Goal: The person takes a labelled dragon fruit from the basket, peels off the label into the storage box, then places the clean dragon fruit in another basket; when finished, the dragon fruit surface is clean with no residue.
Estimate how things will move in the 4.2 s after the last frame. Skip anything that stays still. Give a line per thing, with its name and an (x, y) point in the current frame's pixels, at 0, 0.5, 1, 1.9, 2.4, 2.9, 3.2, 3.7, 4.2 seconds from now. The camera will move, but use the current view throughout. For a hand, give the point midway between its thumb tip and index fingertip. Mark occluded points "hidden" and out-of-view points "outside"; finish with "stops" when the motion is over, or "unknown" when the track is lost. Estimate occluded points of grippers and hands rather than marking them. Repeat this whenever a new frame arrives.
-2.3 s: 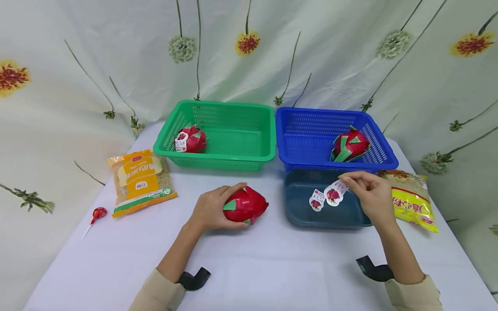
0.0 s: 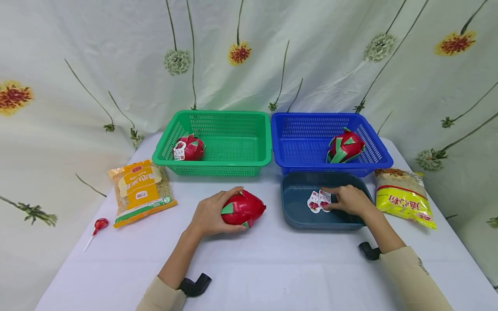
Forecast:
red dragon fruit with green scales: (243, 209) (242, 209) (242, 208) (241, 207) (264, 181) (315, 122) (323, 118) (314, 145) (313, 149)
left hand: (234, 207) (234, 207) (234, 206) (232, 205) (256, 178) (305, 119) (314, 113) (311, 135) (307, 140)
right hand: (312, 199) (312, 200) (320, 191) (358, 152) stops

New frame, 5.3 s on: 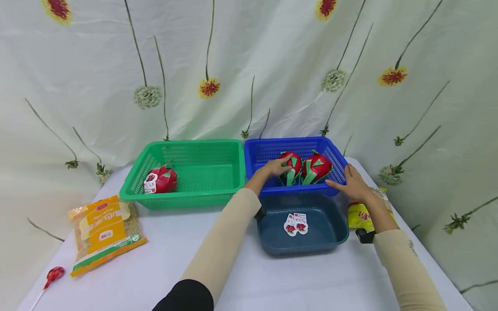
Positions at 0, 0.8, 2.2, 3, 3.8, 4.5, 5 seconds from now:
red dragon fruit with long green tip: (162, 181) (162, 181) (156, 180) (167, 181) (183, 175) (184, 173) (184, 170)
white and red fruit label: (150, 183) (150, 183) (146, 183) (159, 183) (182, 177) (188, 172) (189, 169)
left hand: (283, 159) (138, 170) (143, 195) stops
right hand: (328, 172) (310, 169) (144, 171) (153, 173) (176, 163) (179, 168) (179, 167)

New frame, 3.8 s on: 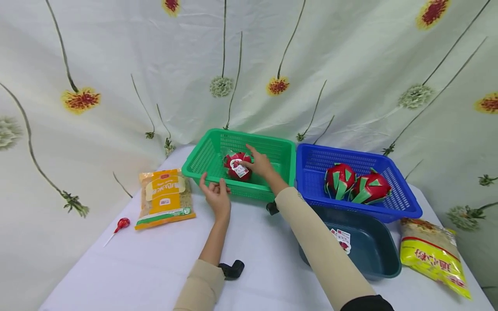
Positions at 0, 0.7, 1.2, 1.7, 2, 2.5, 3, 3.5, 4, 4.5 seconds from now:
red dragon fruit with long green tip: (238, 166) (239, 164) (240, 161) (257, 155) (283, 149) (287, 228) (267, 248) (261, 236) (264, 235) (262, 231)
white and red fruit label: (239, 168) (245, 164) (246, 161) (263, 156) (293, 153) (303, 236) (280, 252) (275, 239) (276, 238) (270, 234)
left hand: (204, 175) (204, 176) (205, 176) (205, 174) (206, 174) (207, 172) (208, 172) (208, 172) (211, 176) (253, 222)
right hand: (233, 153) (235, 158) (235, 157) (252, 151) (280, 149) (290, 228) (267, 245) (262, 235) stops

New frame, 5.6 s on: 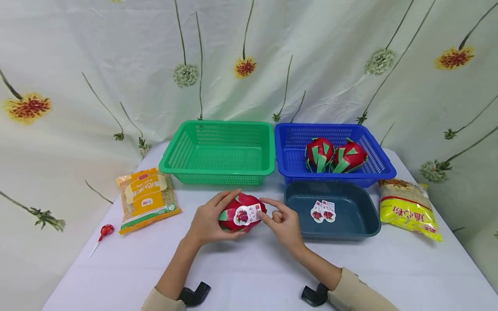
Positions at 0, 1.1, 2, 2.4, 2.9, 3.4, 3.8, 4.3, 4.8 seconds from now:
white and red fruit label: (247, 214) (251, 218) (330, 213) stops
right hand: (250, 207) (252, 213) (320, 199) (312, 204) (312, 210) (312, 213) (312, 211) (339, 186) (364, 154)

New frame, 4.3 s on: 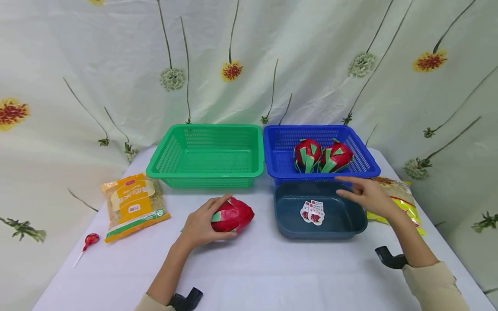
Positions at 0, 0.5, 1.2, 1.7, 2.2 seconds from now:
red dragon fruit with long green tip: (232, 216) (232, 217) (237, 200) (302, 132) hidden
left hand: (224, 214) (224, 216) (227, 196) (291, 130) unknown
right hand: (326, 186) (350, 154) (349, 161) (350, 161) unknown

